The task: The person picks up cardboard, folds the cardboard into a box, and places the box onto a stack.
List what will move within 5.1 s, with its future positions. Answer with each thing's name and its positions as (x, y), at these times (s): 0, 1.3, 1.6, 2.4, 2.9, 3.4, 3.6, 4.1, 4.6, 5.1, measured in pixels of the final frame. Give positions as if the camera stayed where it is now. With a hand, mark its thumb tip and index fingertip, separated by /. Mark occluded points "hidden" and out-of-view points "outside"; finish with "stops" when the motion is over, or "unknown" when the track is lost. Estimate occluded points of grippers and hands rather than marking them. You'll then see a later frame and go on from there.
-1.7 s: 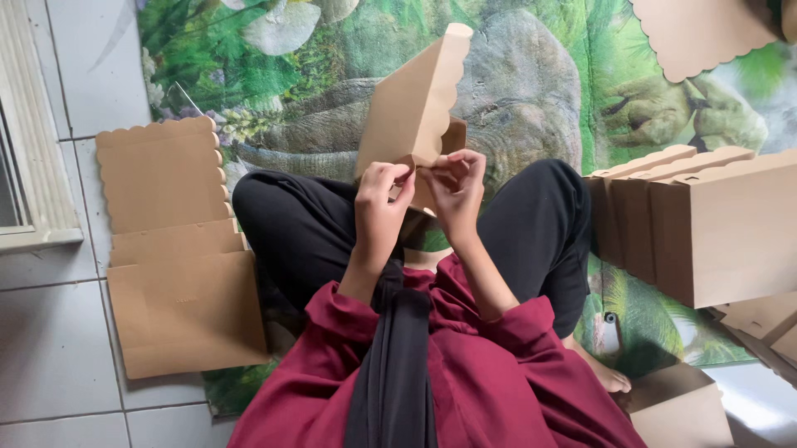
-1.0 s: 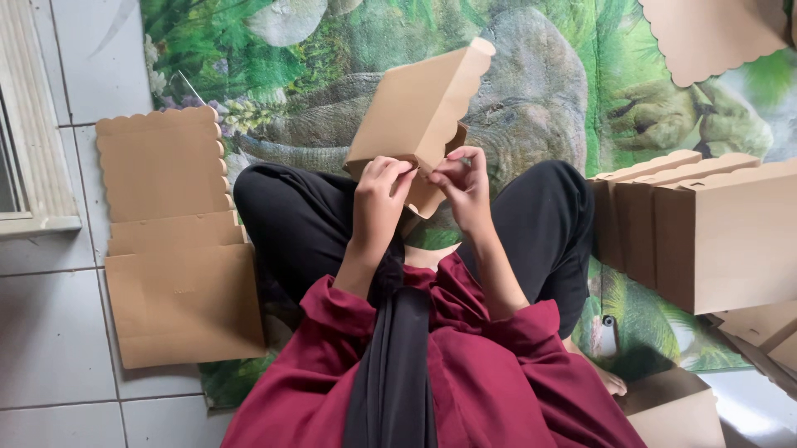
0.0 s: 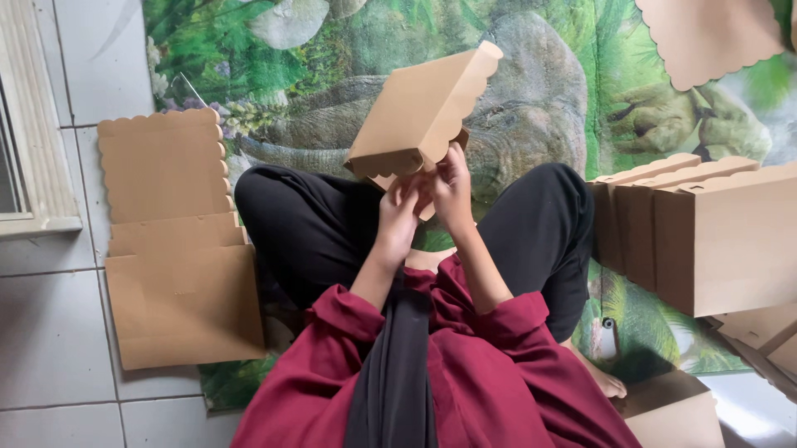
brown cardboard box with scalloped lid: (421, 122) (421, 124) (426, 127) (422, 124) (421, 116) (427, 124) (420, 130) (426, 99) (407, 109) (407, 124)
left hand: (424, 176)/(424, 173) (421, 169)/(413, 174) (412, 167)/(408, 170) (406, 162)/(404, 163) (412, 164)/(407, 159) (388, 188)/(387, 181) (359, 163)/(362, 152) (387, 179)/(394, 173) (440, 189)/(419, 153) (402, 178)/(397, 179)
right hand: (426, 157)/(425, 152) (418, 170)/(426, 156) (419, 169)/(427, 162) (419, 172)/(431, 156) (496, 173)/(512, 162) (523, 161)/(518, 157) (481, 169)/(477, 161) (489, 164)/(503, 150) (454, 137)/(444, 118) (427, 174)/(423, 175)

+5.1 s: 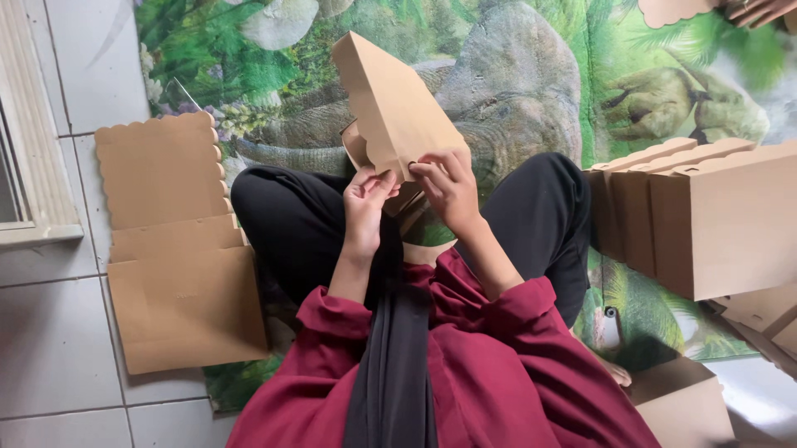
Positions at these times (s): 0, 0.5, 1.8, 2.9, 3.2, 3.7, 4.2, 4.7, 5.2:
left hand: (394, 173)/(389, 174) (391, 169)/(380, 165) (416, 173)/(410, 173) (419, 174)/(405, 173) (418, 177)/(411, 174) (402, 189)/(398, 187) (391, 201)/(386, 200) (399, 201)/(392, 202) (393, 191)/(386, 192)
right hand: (418, 167)/(414, 169) (415, 167)/(414, 164) (431, 171)/(434, 165) (429, 174)/(432, 170) (438, 173)/(441, 167) (422, 206)/(419, 227) (398, 200)/(403, 197) (401, 191)/(409, 188) (415, 194)/(425, 176)

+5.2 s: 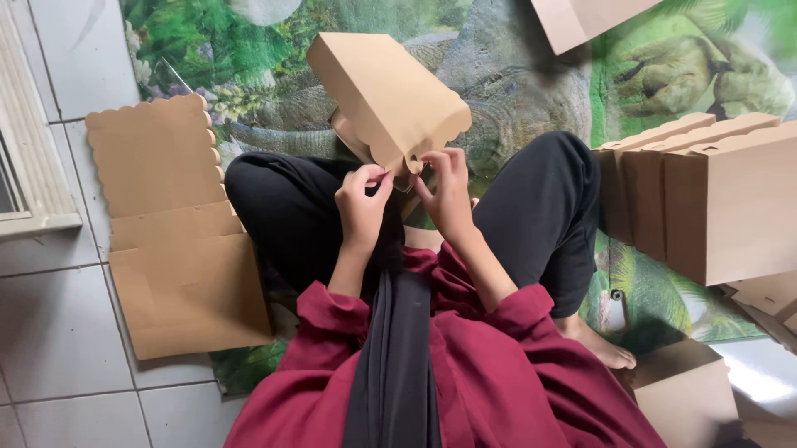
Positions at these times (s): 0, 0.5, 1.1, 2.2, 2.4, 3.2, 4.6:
left hand: (390, 175)/(383, 176) (400, 161)/(390, 170) (408, 163)/(398, 168) (419, 171)/(416, 168) (416, 172)/(416, 168) (414, 161)/(406, 170) (420, 162)/(414, 163)
right hand: (413, 177)/(424, 158) (416, 163)/(416, 155) (416, 162)/(418, 154) (428, 163)/(432, 159) (423, 167)/(423, 167) (423, 158)/(413, 148) (461, 160)/(436, 161)

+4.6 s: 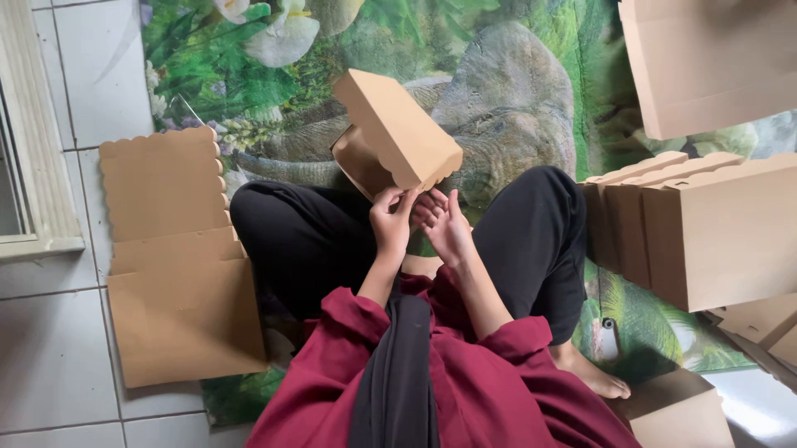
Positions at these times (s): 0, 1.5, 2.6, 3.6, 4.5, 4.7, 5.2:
brown cardboard box with scalloped lid: (392, 134) (396, 146) (406, 127) (396, 131) (400, 132) (399, 133) (406, 168)
left hand: (417, 190)/(411, 192) (337, 160)/(329, 154) (374, 174)/(355, 168) (383, 190)/(363, 188) (379, 186)/(362, 177) (378, 190)/(363, 181) (367, 177)/(334, 156)
right hand: (455, 189)/(431, 190) (408, 206)/(444, 178) (415, 180)/(439, 144) (406, 189)/(435, 138) (451, 156)/(458, 137) (452, 158)/(454, 145) (456, 170)/(474, 149)

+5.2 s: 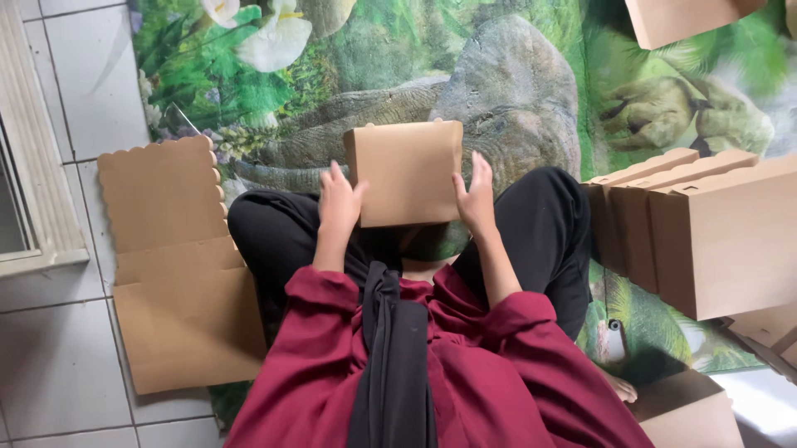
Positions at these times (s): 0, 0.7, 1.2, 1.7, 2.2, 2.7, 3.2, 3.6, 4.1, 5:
brown cardboard box with scalloped lid: (405, 173) (406, 173) (408, 175) (400, 160) (402, 150) (398, 134) (400, 130) (403, 130) (403, 129) (702, 187)
left hand: (366, 183)/(332, 163) (364, 141)/(355, 124) (400, 227)/(367, 160) (355, 211)/(353, 162) (363, 202)/(353, 178) (366, 191)/(361, 191) (370, 195)/(360, 182) (393, 198)/(373, 195) (367, 197)/(356, 172) (361, 191)/(367, 174)
right hand: (456, 174)/(474, 152) (448, 143)/(457, 120) (423, 233)/(440, 167) (439, 212)/(440, 155) (451, 198)/(450, 156) (450, 183)/(454, 160) (439, 106)/(456, 84) (429, 72)/(427, 68) (460, 156)/(466, 154) (690, 287)/(670, 288)

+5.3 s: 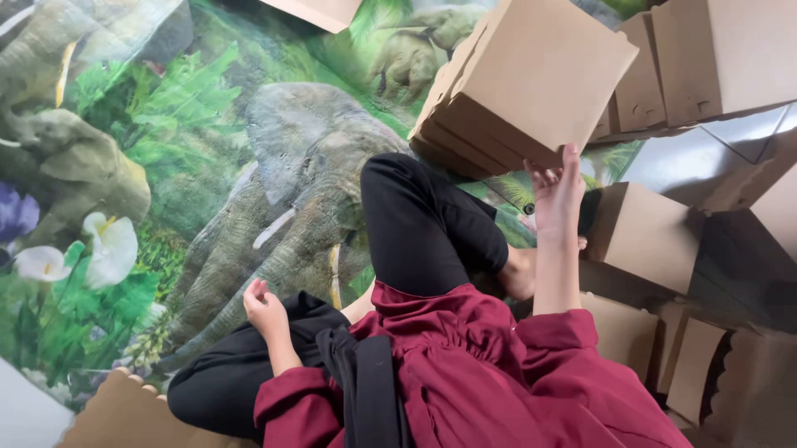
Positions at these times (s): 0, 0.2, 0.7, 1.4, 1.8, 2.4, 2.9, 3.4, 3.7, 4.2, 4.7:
flat scalloped cardboard sheet: (131, 423) (131, 423) (131, 423) (131, 423) (131, 423) outside outside outside outside (242, 227) (224, 226)
left hand: (265, 296)/(257, 280) (265, 298)/(256, 283) (266, 299)/(256, 284) (192, 395)/(165, 384) outside outside outside outside (15, 447)/outside (262, 291)/(252, 293) (267, 305)/(253, 300)
right hand: (572, 145)/(553, 153) (575, 142)/(558, 150) (566, 143)/(560, 141) (539, 162)/(571, 134) (391, 201)/(384, 195) (353, 225)/(348, 224) (355, 214)/(351, 213) (342, 226)/(339, 223) (358, 211)/(352, 208) (369, 206)/(364, 195) (371, 209)/(364, 194)

